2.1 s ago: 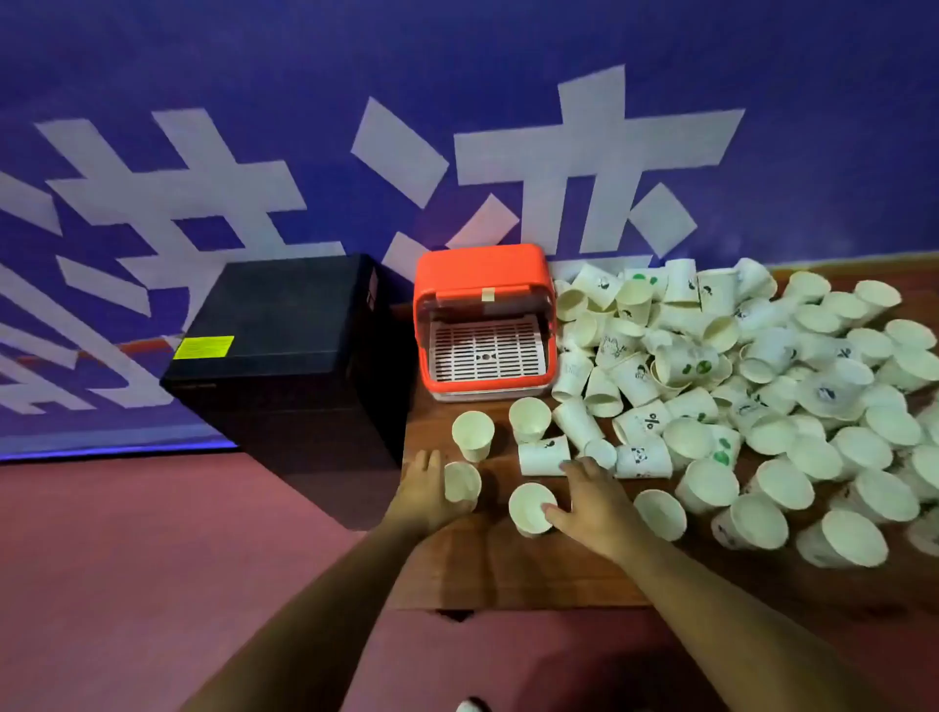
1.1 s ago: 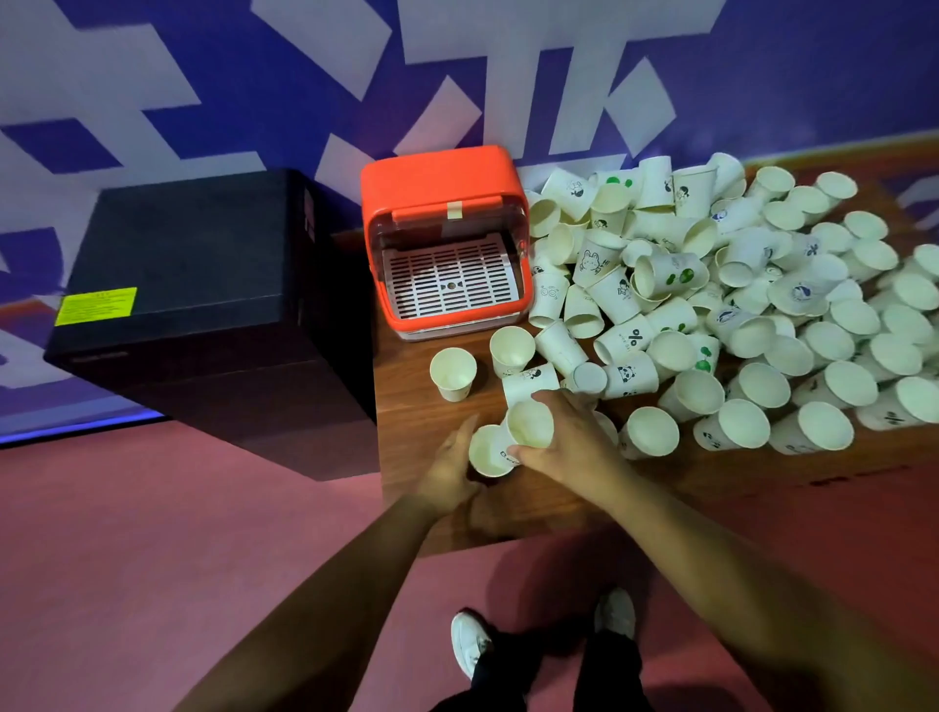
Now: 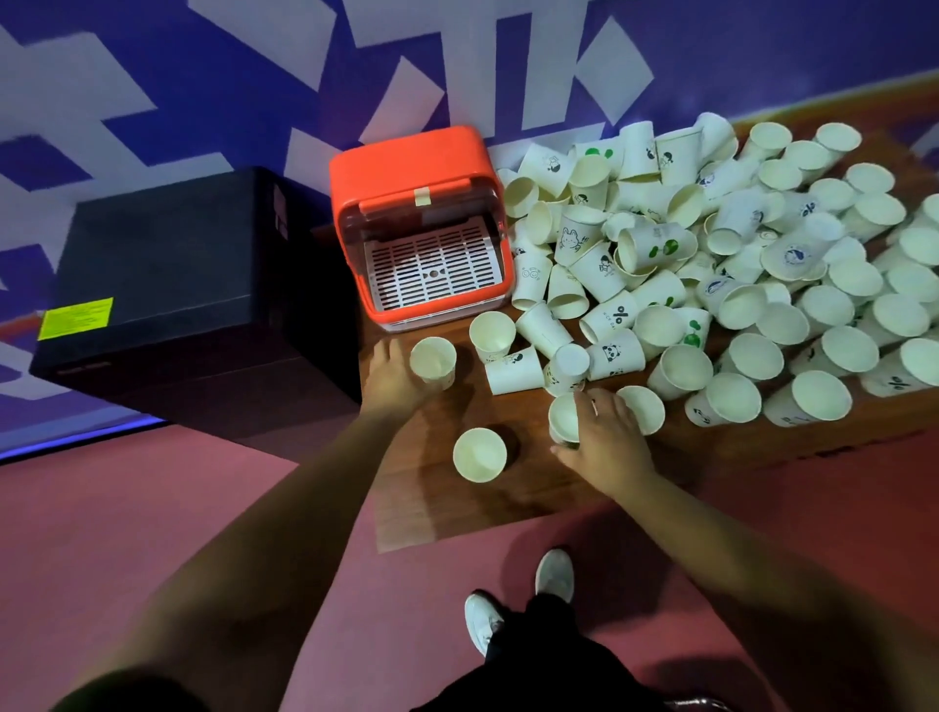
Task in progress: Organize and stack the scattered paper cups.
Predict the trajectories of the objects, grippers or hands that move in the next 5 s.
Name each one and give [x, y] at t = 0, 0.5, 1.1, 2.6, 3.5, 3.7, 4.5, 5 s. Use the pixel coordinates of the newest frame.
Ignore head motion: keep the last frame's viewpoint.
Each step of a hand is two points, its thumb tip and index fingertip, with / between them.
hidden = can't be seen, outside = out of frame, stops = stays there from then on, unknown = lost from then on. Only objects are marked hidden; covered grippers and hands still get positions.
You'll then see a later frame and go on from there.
white paper cup: [433, 363] [443, 362] [458, 411] hidden hidden hidden hidden hidden
white paper cup with green print: [566, 418] [558, 410] [548, 381] [473, 438] [473, 438] [473, 438] hidden hidden
white paper cup: [493, 336] [493, 336] [493, 336] [493, 336] [468, 320] [461, 334] [466, 429] [458, 429]
white paper cup with panda print: [566, 368] [566, 368] [566, 368] [566, 368] [570, 356] [578, 344] [531, 361] [447, 384]
left hand: [451, 381]/[404, 343] [453, 378]/[433, 333] [475, 430]/[450, 385] [470, 363]/[460, 319] [471, 346]/[460, 291] [464, 360]/[463, 310] [482, 451]/[472, 377] [449, 401]/[443, 342]
right hand: [554, 459]/[581, 405] [561, 447]/[568, 391] [543, 407]/[559, 360] [489, 421]/[521, 385] [570, 370]/[588, 330] [577, 357]/[606, 318] [553, 361]/[559, 351] [520, 364]/[536, 370]

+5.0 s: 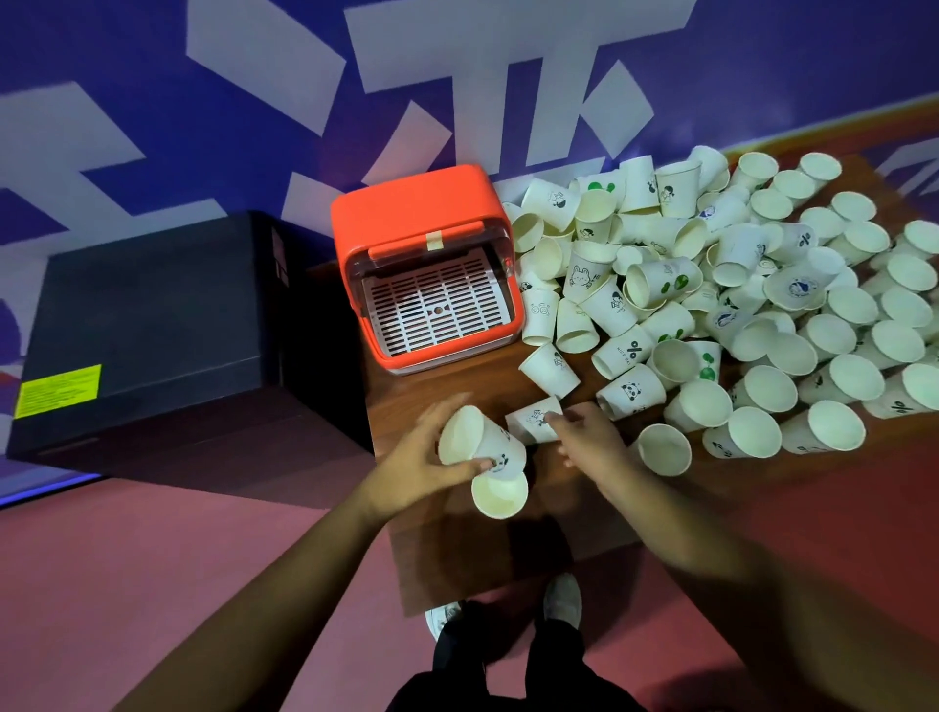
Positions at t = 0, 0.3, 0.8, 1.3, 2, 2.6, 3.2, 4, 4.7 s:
white paper cup with panda print: [481, 443] [490, 478] [517, 453] hidden hidden hidden hidden hidden hidden
white paper cup with black cartoon print: [534, 421] [535, 422] [572, 394] [558, 448] [553, 453] [553, 453] hidden hidden hidden
white paper cup with black cartoon print: [550, 371] [550, 371] [550, 371] [550, 371] [545, 389] [528, 377] [505, 383] [581, 452] [583, 452]
white paper cup with panda print: [660, 451] [660, 451] [660, 451] [660, 451] [660, 449] [636, 399] [549, 453] hidden hidden
left hand: [488, 464]/[473, 398] [502, 515]/[499, 443] [529, 491]/[514, 424] [493, 448]/[494, 409] [543, 394]/[540, 356] [528, 398]/[515, 359] [505, 399]/[491, 348] [599, 492]/[593, 423] [698, 422]/[698, 406]
right hand: [548, 412]/[561, 414] [546, 413]/[567, 412] [579, 407]/[591, 409] [549, 475]/[555, 404] [650, 476]/[663, 466] [630, 418]/[641, 399] [532, 484]/[551, 410] [693, 453]/[706, 440] [758, 482]/[760, 469]

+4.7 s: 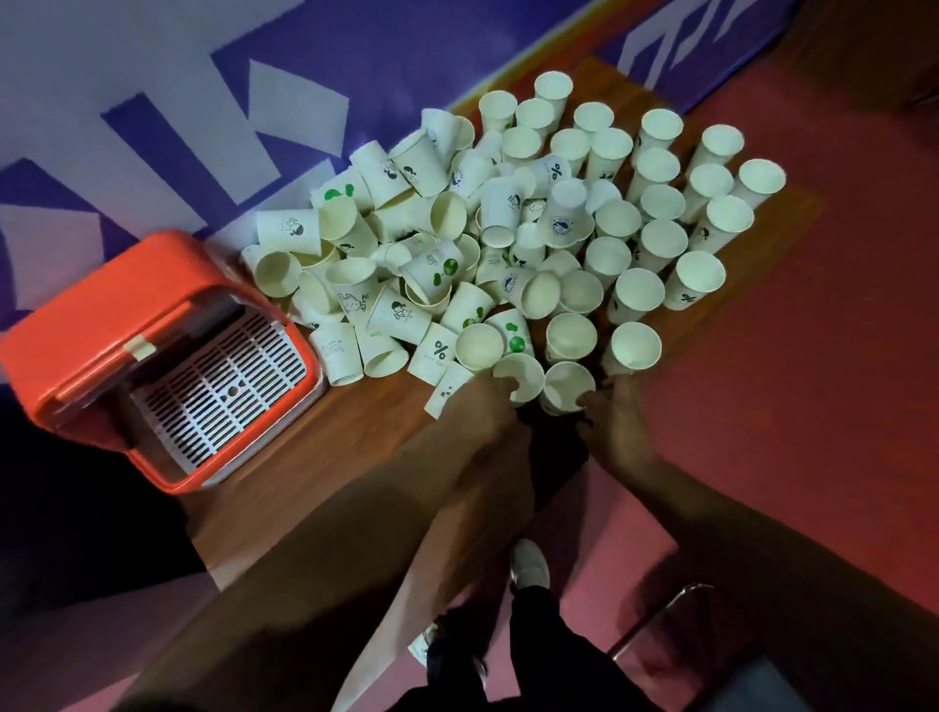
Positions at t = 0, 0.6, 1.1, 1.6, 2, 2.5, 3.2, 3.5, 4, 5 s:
white paper cup: [516, 379] [489, 394] [373, 463] [391, 500] [407, 516] hidden hidden hidden hidden hidden
white paper cup with panda print: [566, 388] [569, 389] [478, 405] [458, 414] [428, 474] [416, 494] [420, 501] [420, 501] [420, 501] hidden
white paper cup with panda print: [450, 391] [450, 391] [450, 391] [450, 391] [450, 391] [450, 391] [450, 391] [450, 394] [428, 396] [401, 481]
white paper cup: [478, 348] [478, 348] [478, 348] [478, 348] [478, 348] [478, 348] [478, 348] [478, 348] [478, 348] [464, 375]
left hand: [511, 406]/[510, 385] [484, 393]/[481, 395] [385, 487]/[357, 416] [412, 545]/[390, 463] [393, 540]/[367, 461] [410, 534]/[397, 470] [426, 401]/[418, 391] [442, 386]/[430, 388] [431, 390]/[412, 394] [407, 519]/[394, 438]
right hand: [588, 432]/[588, 416] [569, 414]/[581, 415] [470, 427]/[492, 360] [453, 438]/[483, 364] [426, 509]/[432, 418] [411, 535]/[410, 452] [478, 396]/[487, 402] [474, 387]/[465, 390] [464, 384]/[456, 381] [465, 387]/[471, 382]

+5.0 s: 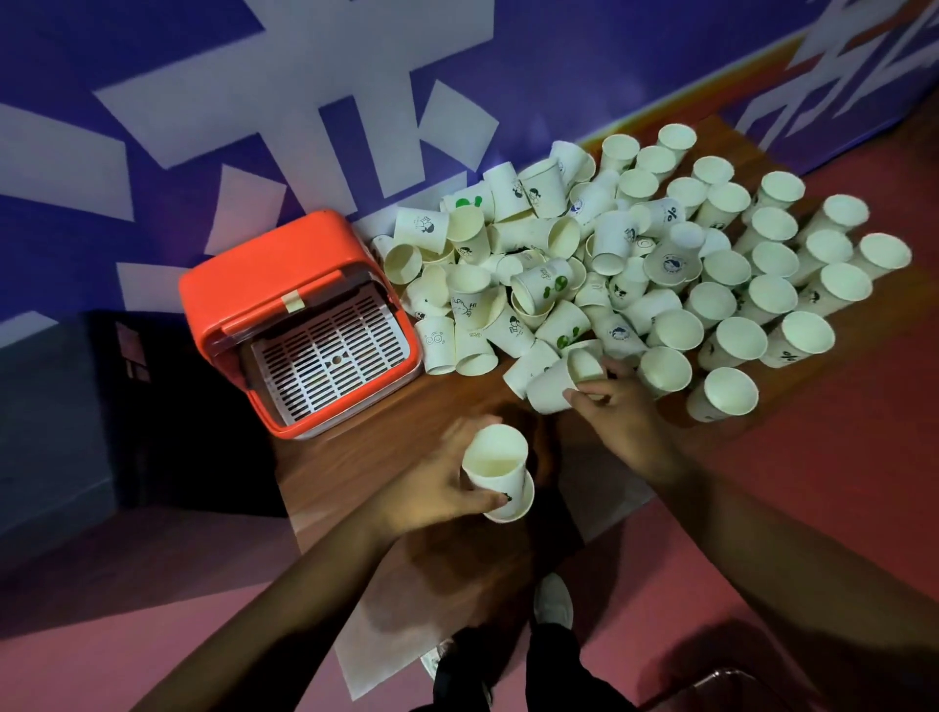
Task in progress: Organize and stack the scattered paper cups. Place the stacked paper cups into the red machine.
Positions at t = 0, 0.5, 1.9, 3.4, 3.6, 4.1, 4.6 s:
white paper cup with black cartoon print: hidden hidden hidden [568, 453] [568, 454] [514, 455] [383, 450]
white paper cup with panda print: [496, 465] [504, 493] hidden hidden hidden hidden hidden
white paper cup: [563, 383] [551, 435] [521, 487] hidden hidden hidden hidden
white paper cup with percent sign: [530, 368] hidden [572, 475] hidden hidden hidden hidden
white paper cup with panda print: [662, 371] [662, 371] [662, 371] [662, 371] [659, 373] [571, 332] [390, 404]
left hand: [502, 499]/[502, 423] [514, 521]/[507, 447] [499, 493]/[509, 456] [591, 424]/[558, 409] [589, 426]/[564, 408] [546, 444]/[510, 403] [410, 465]/[377, 413]
right hand: [567, 393]/[571, 390] [551, 449]/[572, 397] [596, 492]/[597, 489] [660, 393]/[667, 374] [665, 395]/[661, 387] [610, 326]/[607, 326] [411, 412]/[406, 414]

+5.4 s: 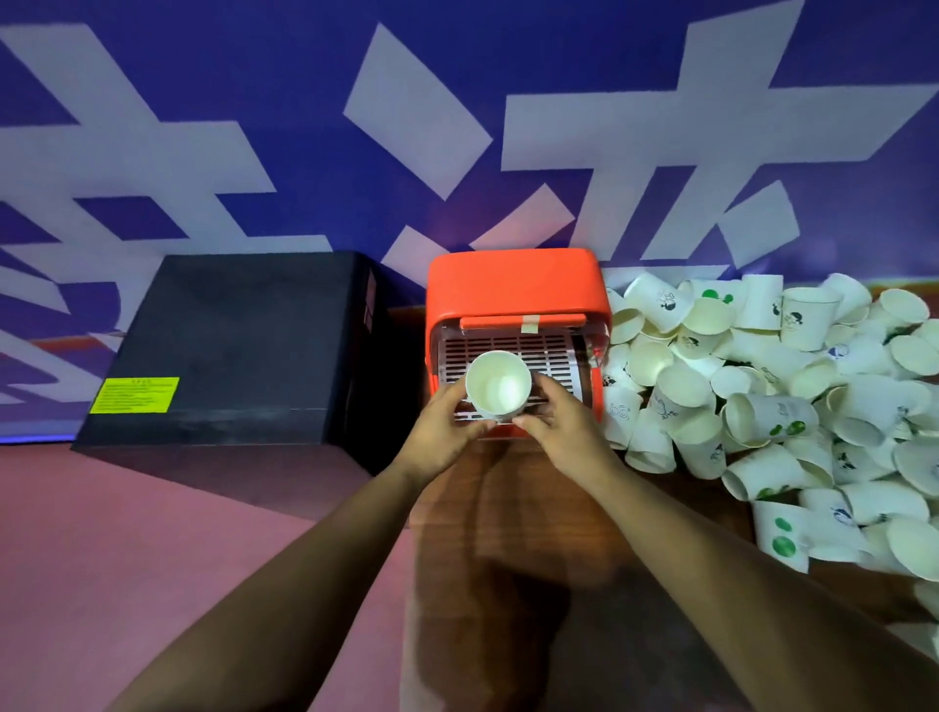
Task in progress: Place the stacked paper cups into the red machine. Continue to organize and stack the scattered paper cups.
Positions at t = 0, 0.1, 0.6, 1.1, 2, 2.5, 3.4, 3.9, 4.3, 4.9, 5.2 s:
white paper cup with black cartoon print: [497, 402] [495, 397] [482, 381] [474, 363] stops
white paper cup with panda print: [497, 383] [495, 375] [482, 353] hidden hidden hidden hidden hidden hidden hidden hidden
white paper cup with rabbit print: [681, 396] [681, 396] [681, 396] [681, 396] [681, 396] [681, 396] [643, 445] [577, 525] [590, 551] [577, 547] [580, 550]
white paper cup with green print: [770, 417] [770, 417] [770, 417] [770, 417] [770, 417] [770, 417] [765, 397] [667, 506] [610, 515] [578, 543] [580, 549]
left hand: [494, 425]/[485, 385] [491, 415]/[480, 381] [479, 392]/[472, 358] [473, 372]/[468, 346] [563, 465]/[567, 462] [703, 426]/[664, 370] [671, 475]/[637, 415] [591, 565]/[570, 499] [591, 526]/[572, 472] [575, 548]/[567, 510] [636, 510]/[636, 489]
right hand: [514, 419]/[521, 372] [513, 410]/[520, 366] [497, 383]/[501, 366] [496, 364]/[490, 370] [667, 474]/[665, 450] [766, 489]/[784, 462] [755, 427]/[782, 381] [660, 528]/[679, 476] [607, 549]/[622, 484] [595, 577]/[614, 510] [752, 569]/[773, 541]

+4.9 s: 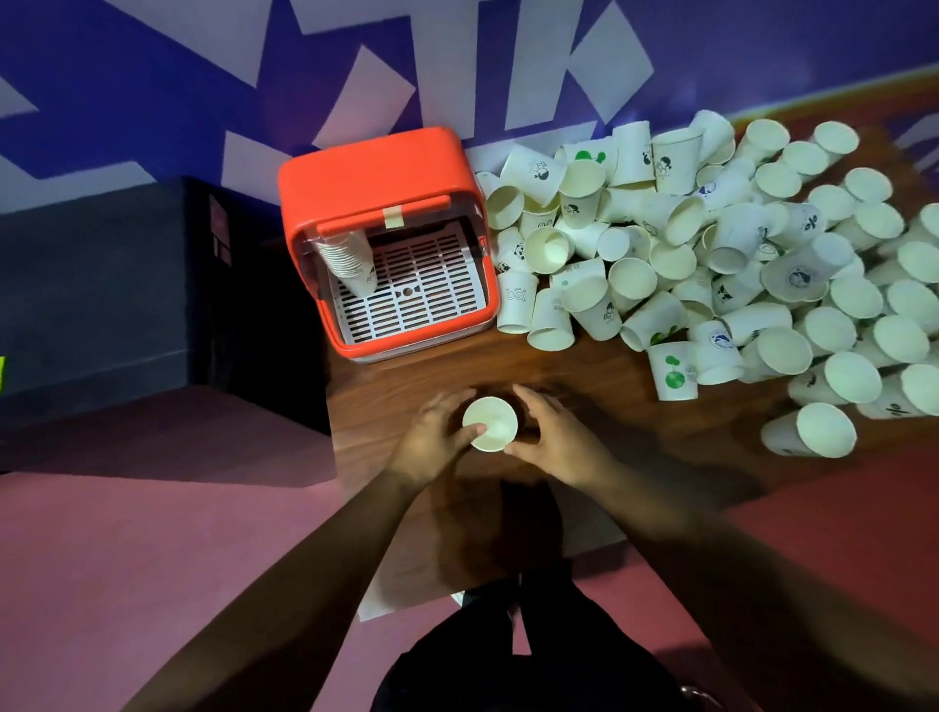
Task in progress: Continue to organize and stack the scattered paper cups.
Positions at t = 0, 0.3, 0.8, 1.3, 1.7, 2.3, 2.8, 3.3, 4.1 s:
white paper cup with black cartoon print: [597, 316] [597, 316] [597, 316] [593, 294] [502, 323] [487, 412] hidden hidden hidden
white paper cup with green circles: [673, 371] [673, 371] [674, 366] [654, 361] [621, 342] [543, 373] [490, 426] [500, 437] [508, 433]
left hand: [485, 427]/[475, 396] [530, 376]/[529, 358] [589, 315]/[571, 292] [591, 308]/[585, 303] [523, 342]/[483, 285] [506, 447]/[477, 384] [470, 456]/[461, 396] [475, 454]/[474, 409] [548, 346]/[543, 321]
right hand: [506, 447]/[516, 384] [641, 402]/[659, 375] [675, 362]/[703, 337] [668, 367]/[681, 373] [634, 355]/[660, 364] [550, 392]/[570, 327] [490, 456]/[492, 386] [497, 462]/[504, 395] [584, 307]/[570, 317]

